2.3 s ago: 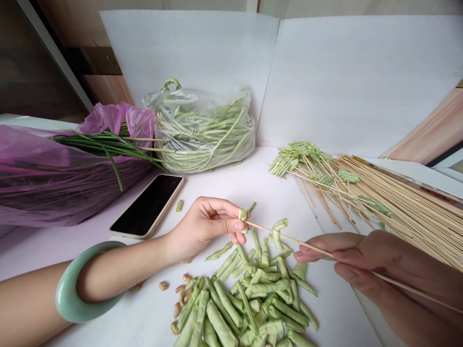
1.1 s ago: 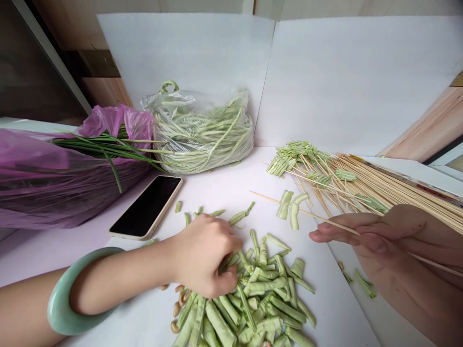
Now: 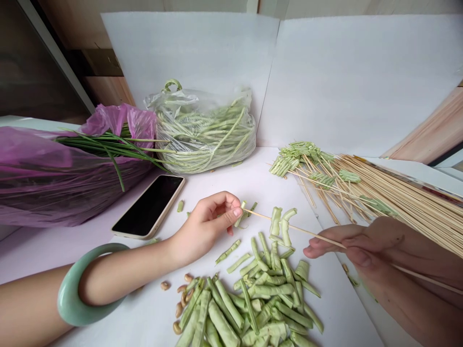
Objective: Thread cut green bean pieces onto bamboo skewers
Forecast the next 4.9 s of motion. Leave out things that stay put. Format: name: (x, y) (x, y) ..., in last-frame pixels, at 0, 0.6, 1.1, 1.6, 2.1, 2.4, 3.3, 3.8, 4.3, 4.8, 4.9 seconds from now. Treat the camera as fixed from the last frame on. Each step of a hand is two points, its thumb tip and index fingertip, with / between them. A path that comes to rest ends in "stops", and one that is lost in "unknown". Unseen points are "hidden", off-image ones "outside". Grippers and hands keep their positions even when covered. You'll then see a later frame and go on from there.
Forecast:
bamboo skewer: (352, 250) (351, 253) (350, 255) (354, 260) (357, 265) (361, 271) (364, 241) (363, 245) (354, 258) stops
bent green bean piece: (286, 225) (280, 225) (280, 226) (281, 230) (281, 234) (280, 236) (298, 209) (293, 213) (281, 226) stops
short green bean piece: (276, 221) (271, 220) (272, 221) (273, 226) (271, 230) (270, 231) (289, 204) (285, 208) (274, 222) stops
green bean piece: (240, 213) (241, 207) (239, 209) (241, 213) (241, 217) (241, 218) (281, 201) (279, 206) (267, 220) stops
bumpy green bean piece: (229, 251) (229, 251) (229, 251) (229, 251) (229, 251) (229, 251) (229, 251) (245, 220) (239, 207) stops
left hand: (248, 210)/(241, 214) (246, 209)/(247, 206) (246, 212)/(240, 208) (245, 219)/(238, 214) (245, 223)/(238, 218) (246, 223)/(239, 216) (249, 231)/(243, 234) (244, 227)/(239, 238) (240, 200)/(241, 215) (243, 205)/(246, 211) (244, 205)/(247, 210)
right hand: (349, 246)/(339, 252) (332, 244)/(320, 251) (334, 249)/(323, 253) (340, 257)/(324, 259) (341, 259)/(329, 264) (339, 263)/(321, 266) (355, 243)/(354, 246) (352, 239)/(341, 239) (337, 252)/(319, 252) (335, 253)/(323, 252) (335, 254)/(324, 254)

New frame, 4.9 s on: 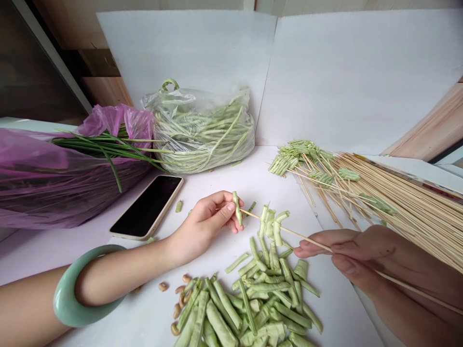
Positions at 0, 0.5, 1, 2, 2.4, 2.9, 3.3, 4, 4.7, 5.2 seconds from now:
bamboo skewer: (351, 259) (348, 259) (348, 263) (348, 265) (350, 257) (353, 260) (354, 277) (361, 242) (357, 242) (349, 258)
bent green bean piece: (277, 227) (278, 227) (279, 229) (277, 232) (277, 229) (271, 231) (263, 237) (287, 213) (286, 213) (274, 226)
short green bean piece: (270, 223) (271, 223) (271, 225) (269, 228) (268, 226) (263, 227) (255, 232) (279, 209) (278, 209) (266, 222)
green bean piece: (263, 221) (264, 220) (264, 222) (263, 225) (262, 223) (256, 226) (249, 230) (272, 207) (272, 207) (261, 220)
bumpy green bean piece: (237, 208) (237, 209) (237, 209) (239, 214) (240, 217) (239, 220) (243, 227) (265, 204) (264, 205) (253, 218)
left hand: (241, 205)/(244, 210) (240, 207)/(244, 212) (240, 207)/(243, 213) (244, 214)/(245, 220) (243, 216)/(244, 221) (247, 219)/(244, 226) (251, 231)/(243, 232) (254, 256)/(265, 261) (242, 213)/(245, 220) (241, 206)/(240, 210)
right hand: (332, 254)/(322, 254) (333, 252)/(321, 255) (343, 260)/(314, 257) (337, 267)/(329, 264) (333, 252)/(328, 265) (321, 254)/(331, 266) (315, 262)/(324, 274) (345, 237)/(354, 241) (340, 238)/(344, 242) (326, 248)/(317, 251)

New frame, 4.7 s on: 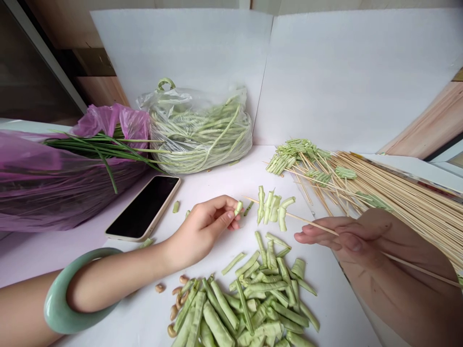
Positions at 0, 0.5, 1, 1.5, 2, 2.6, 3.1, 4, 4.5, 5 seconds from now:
bamboo skewer: (352, 240) (345, 256) (344, 256) (345, 257) (344, 257) (344, 257) (344, 261) (347, 271) (350, 235) (349, 240)
bent green bean piece: (282, 212) (270, 225) (270, 226) (269, 225) (270, 225) (270, 225) (270, 228) (263, 235) (286, 209) (281, 213)
short green bean piece: (275, 208) (263, 222) (263, 222) (263, 221) (264, 221) (264, 221) (263, 223) (256, 230) (278, 206) (274, 209)
green bean piece: (268, 206) (257, 220) (257, 220) (257, 219) (258, 219) (258, 219) (258, 222) (250, 229) (272, 204) (269, 207)
bumpy green bean piece: (260, 204) (250, 218) (251, 218) (251, 217) (251, 216) (251, 217) (251, 219) (244, 226) (265, 201) (262, 206)
green bean piece: (238, 208) (231, 205) (232, 206) (233, 207) (233, 206) (233, 207) (233, 209) (239, 222) (260, 197) (257, 201)
thin green bean piece: (233, 263) (233, 263) (233, 263) (233, 263) (233, 263) (233, 263) (233, 263) (233, 263) (233, 263) (232, 240)
left hand: (239, 213)/(242, 220) (237, 206)/(236, 209) (237, 207)/(243, 205) (239, 208)/(241, 209) (240, 209)/(239, 213) (240, 209)/(239, 213) (241, 211)/(240, 215) (244, 227)/(244, 233) (242, 235)/(238, 243) (236, 257)/(235, 263)
right hand: (335, 236)/(339, 241) (322, 247)/(313, 250) (321, 247)/(314, 250) (319, 249)/(311, 252) (320, 247)/(310, 248) (321, 247)/(311, 248) (322, 254)/(305, 248) (314, 259)/(316, 268) (336, 228)/(336, 239) (334, 233)/(324, 236)

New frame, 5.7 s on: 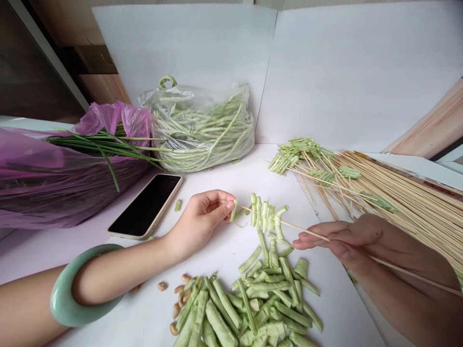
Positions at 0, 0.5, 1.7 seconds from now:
short green bean piece: (271, 218) (266, 221) (264, 224)
bumpy green bean piece: (259, 213) (254, 216) (252, 219)
green bean piece: (253, 209) (248, 211) (246, 215)
thin green bean piece: (234, 210) (237, 209) (241, 216)
left hand: (240, 203)/(237, 209) (242, 204)/(241, 207) (246, 218)/(244, 211)
right hand: (329, 241)/(319, 243) (325, 246)/(314, 249) (321, 247)/(327, 257)

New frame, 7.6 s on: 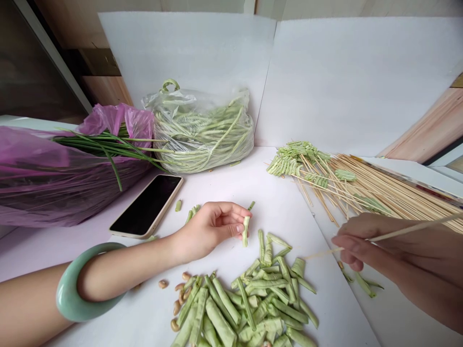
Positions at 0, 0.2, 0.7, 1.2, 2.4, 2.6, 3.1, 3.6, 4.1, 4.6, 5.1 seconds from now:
bamboo skewer: hidden (371, 263) (353, 285) (351, 288) (349, 292) (346, 293) (346, 296) (342, 299) (369, 270) (367, 262) (363, 265)
long green bean piece: (246, 230) (248, 232) (251, 231) (250, 228) (250, 236) (250, 236) (252, 241) (253, 245) (288, 235) (289, 233) (285, 237)
left hand: (252, 232)/(253, 220) (252, 230)/(251, 224) (254, 231)/(253, 222) (252, 232)/(255, 219) (253, 246)/(255, 231) (252, 245)/(255, 231) (256, 250)/(259, 236) (257, 255)/(259, 240) (254, 266)/(252, 263) (225, 314)/(230, 312) (249, 265)/(259, 265)

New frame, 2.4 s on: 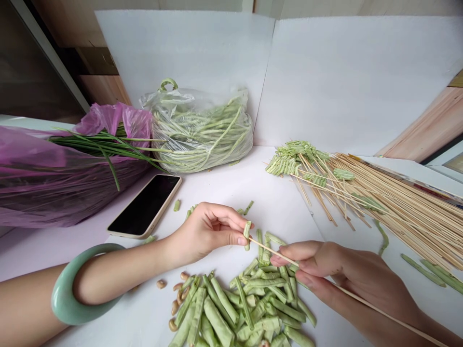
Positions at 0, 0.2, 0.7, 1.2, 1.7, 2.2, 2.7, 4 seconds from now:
bamboo skewer: (346, 291) (342, 292) (342, 295) (339, 298) (366, 268) (364, 261) (359, 264) (338, 287)
long green bean piece: (247, 235) (248, 235) (249, 240) (251, 245) (286, 234) (286, 232) (283, 236) (268, 244)
green bean piece: hidden hidden hidden hidden hidden hidden (246, 261) (246, 229)
left hand: (251, 246)/(252, 231) (250, 245)/(253, 231) (254, 249)/(257, 236) (255, 255)/(257, 240) (252, 266)/(250, 262) (223, 313)/(227, 312) (247, 264)/(257, 264) (254, 229)/(254, 225)
right hand: (301, 279)/(311, 290) (298, 277)/(306, 286) (294, 280)/(301, 290) (291, 280)/(296, 291) (320, 251)/(328, 266) (323, 241)/(332, 259) (316, 246)/(329, 263) (309, 270)/(312, 281)

